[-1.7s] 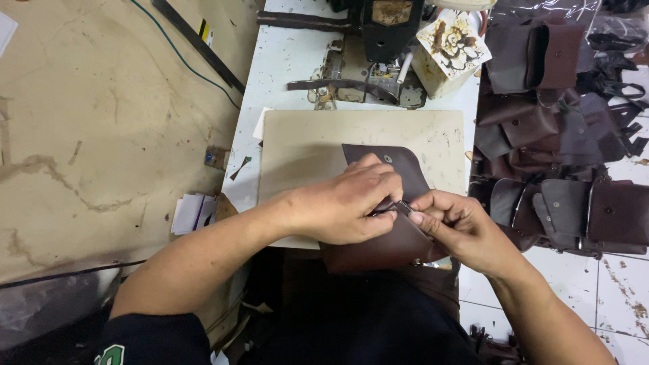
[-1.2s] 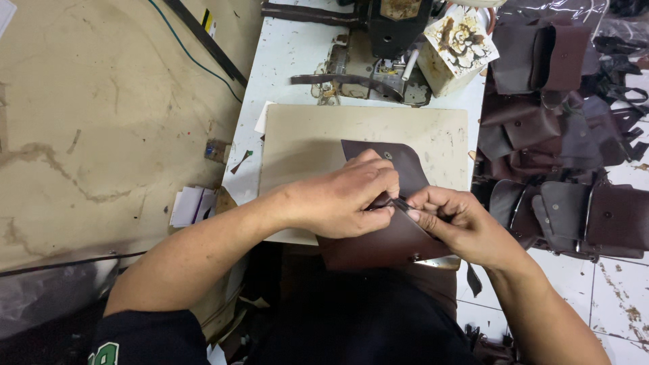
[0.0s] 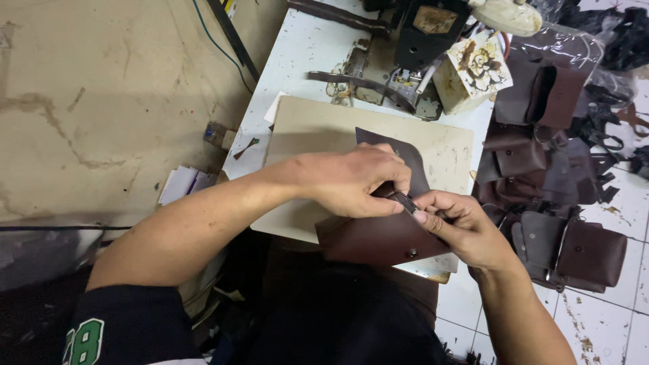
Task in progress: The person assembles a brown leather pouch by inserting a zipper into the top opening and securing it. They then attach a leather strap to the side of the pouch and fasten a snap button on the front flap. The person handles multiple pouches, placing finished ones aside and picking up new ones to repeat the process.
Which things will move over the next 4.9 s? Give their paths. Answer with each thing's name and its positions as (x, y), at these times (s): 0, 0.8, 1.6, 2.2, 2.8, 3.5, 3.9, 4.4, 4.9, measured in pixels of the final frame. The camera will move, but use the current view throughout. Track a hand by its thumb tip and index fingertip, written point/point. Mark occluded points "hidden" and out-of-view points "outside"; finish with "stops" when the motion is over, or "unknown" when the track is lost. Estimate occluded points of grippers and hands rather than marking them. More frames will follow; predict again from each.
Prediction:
brown leather pouch with flap: (381, 211) (379, 210) (378, 206) (378, 202) (377, 199) (377, 197) (370, 192) (368, 186) (367, 185)
dark zipper strip: (405, 202) (402, 197) (403, 195) (404, 192) (405, 190) (405, 187) (392, 179) (388, 172) (387, 171)
left hand: (394, 211)/(381, 200) (393, 207)/(387, 196) (396, 200)/(392, 193) (394, 197)/(393, 190) (396, 199)/(398, 186) (394, 189)/(395, 184) (381, 182)/(378, 175) (376, 177)/(379, 167) (375, 174)/(375, 167)
right hand: (413, 215)/(410, 217) (413, 209)/(410, 213) (416, 208)/(408, 208) (416, 206)/(411, 205) (413, 202)/(411, 201) (413, 198)/(409, 193) (403, 189)/(398, 184) (400, 181)/(395, 177) (397, 179)/(392, 174)

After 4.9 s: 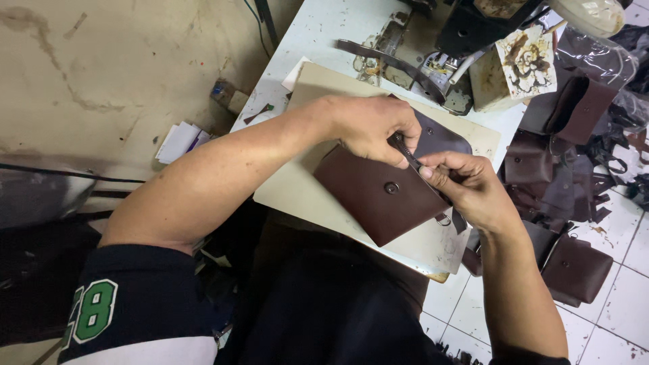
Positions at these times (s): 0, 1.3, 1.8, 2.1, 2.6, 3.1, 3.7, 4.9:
brown leather pouch with flap: (389, 173) (395, 177) (397, 175) (398, 176) (401, 180) (401, 204) (402, 209) (395, 206)
dark zipper strip: (414, 162) (416, 171) (420, 173) (422, 175) (425, 184) (432, 189) (431, 191) (430, 197)
left hand: (403, 164)/(401, 156) (408, 168)/(408, 164) (414, 171)/(412, 170) (412, 171)/(409, 169) (420, 183)/(417, 183) (424, 188)/(416, 185) (423, 186)/(418, 187) (425, 200)/(421, 203)
right hand: (422, 172)/(418, 166) (428, 182)/(421, 178) (430, 184)/(426, 184) (434, 188)/(427, 187) (433, 196)/(425, 192) (441, 202)/(436, 201) (438, 211)/(432, 211) (443, 221)/(438, 215)

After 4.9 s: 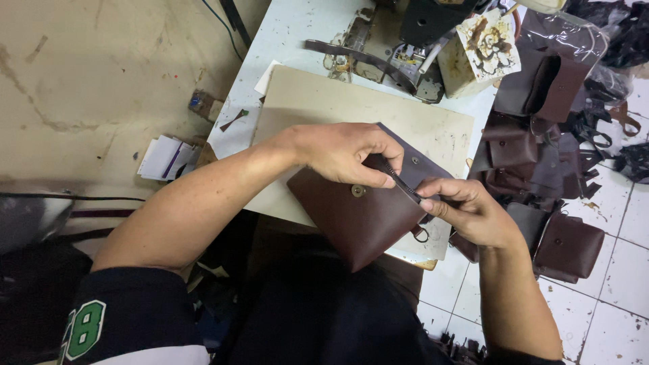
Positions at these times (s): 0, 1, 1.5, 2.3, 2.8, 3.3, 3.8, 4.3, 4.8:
brown leather pouch with flap: (369, 197) (371, 205) (365, 217) (364, 218) (361, 217) (361, 218) (363, 216) (367, 213) (384, 197)
dark zipper strip: (402, 185) (401, 191) (398, 201) (400, 202) (396, 205) (395, 199) (397, 198) (401, 200) (407, 200)
left hand: (393, 188)/(391, 191) (395, 207)/(402, 191) (397, 216)/(396, 217) (392, 209)/(393, 206) (392, 219)/(394, 216) (389, 210)/(393, 210) (391, 208)/(392, 205) (397, 211)/(393, 200) (401, 203)/(394, 198)
right hand: (419, 208)/(414, 202) (412, 218)/(409, 212) (412, 218)/(403, 215) (418, 226)/(408, 223) (405, 216)/(399, 221) (407, 227)/(404, 225) (409, 228)/(410, 218) (408, 226)/(414, 217) (415, 219)/(418, 209)

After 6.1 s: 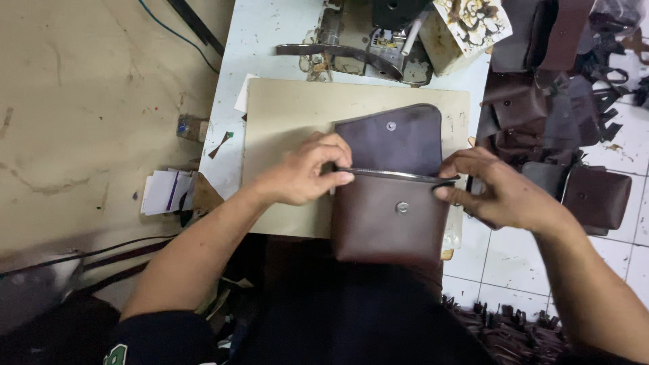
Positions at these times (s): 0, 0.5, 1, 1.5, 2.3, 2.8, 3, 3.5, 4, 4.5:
brown leather pouch with flap: (389, 185) (379, 211) (376, 225) (382, 230) (379, 210) (376, 202) (365, 199) (354, 199) (389, 256) (393, 284)
dark zipper strip: (393, 175) (386, 201) (377, 216) (378, 214) (375, 195) (368, 192) (367, 191) (378, 196) (398, 237) (401, 249)
left hand: (351, 178)/(342, 179) (362, 223)/(361, 192) (373, 243)/(371, 193) (375, 228)/(365, 210) (363, 217)/(365, 189) (360, 199)/(357, 191) (348, 194)/(343, 186) (378, 206)/(371, 196) (391, 253)/(385, 232) (394, 280)/(393, 241)
right hand: (440, 196)/(439, 187) (398, 213)/(397, 213) (372, 231)/(366, 227) (382, 229)/(381, 225) (382, 204)/(397, 208) (370, 203)/(383, 207) (384, 203)/(397, 208) (388, 209)/(396, 210) (414, 264)/(411, 255) (414, 255)/(404, 258)

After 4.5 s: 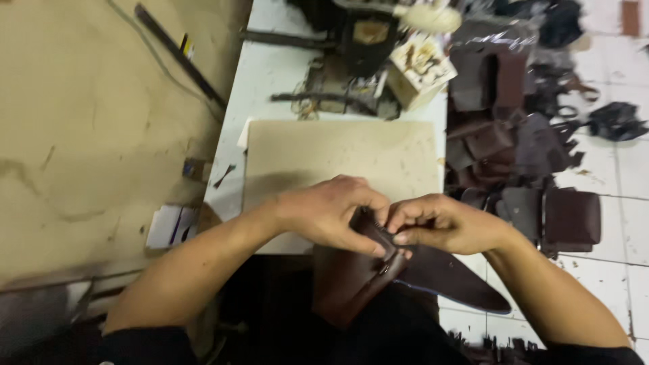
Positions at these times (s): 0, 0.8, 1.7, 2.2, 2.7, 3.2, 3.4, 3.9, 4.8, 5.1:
brown leather pouch with flap: (380, 266) (375, 250) (373, 233) (370, 244) (370, 243) (367, 245) (366, 246) (368, 248) (389, 236) (385, 222)
dark zipper strip: (384, 235) (371, 224) (377, 217) (379, 218) (379, 220) (377, 219) (378, 220) (383, 226) (402, 229) (398, 212)
left hand: (380, 259)/(378, 230) (370, 251)/(363, 223) (372, 230)/(374, 219) (374, 239)/(379, 219) (373, 238)/(376, 223) (372, 233)/(378, 229) (374, 232)/(379, 229) (379, 238)/(383, 234) (392, 235)/(390, 227) (379, 217)/(377, 209)
right hand: (396, 240)/(387, 243) (389, 251)/(381, 244) (388, 236)/(380, 229) (390, 235)/(385, 235) (389, 236)/(387, 236) (387, 236)/(387, 236) (388, 236)/(386, 236) (391, 243)/(396, 221) (410, 242)/(426, 243) (426, 229)/(430, 225)

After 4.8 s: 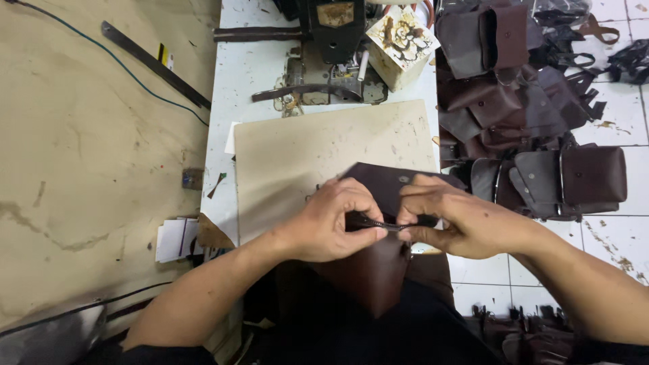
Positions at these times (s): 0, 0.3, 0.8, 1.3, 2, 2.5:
brown leather pouch with flap: (375, 235) (374, 218) (372, 201) (368, 201) (370, 205) (373, 210)
dark zipper strip: (387, 226) (386, 206) (375, 192) (370, 193) (375, 202) (381, 211)
left hand: (378, 234)/(375, 225) (366, 214)/(364, 206) (347, 202)/(348, 196) (345, 204)/(345, 199) (350, 216)/(349, 207) (383, 223)/(377, 218)
right hand: (398, 238)/(413, 237) (417, 220)/(421, 216) (415, 198)/(415, 200) (403, 192)/(406, 200) (405, 213)/(403, 210) (387, 220)/(393, 219)

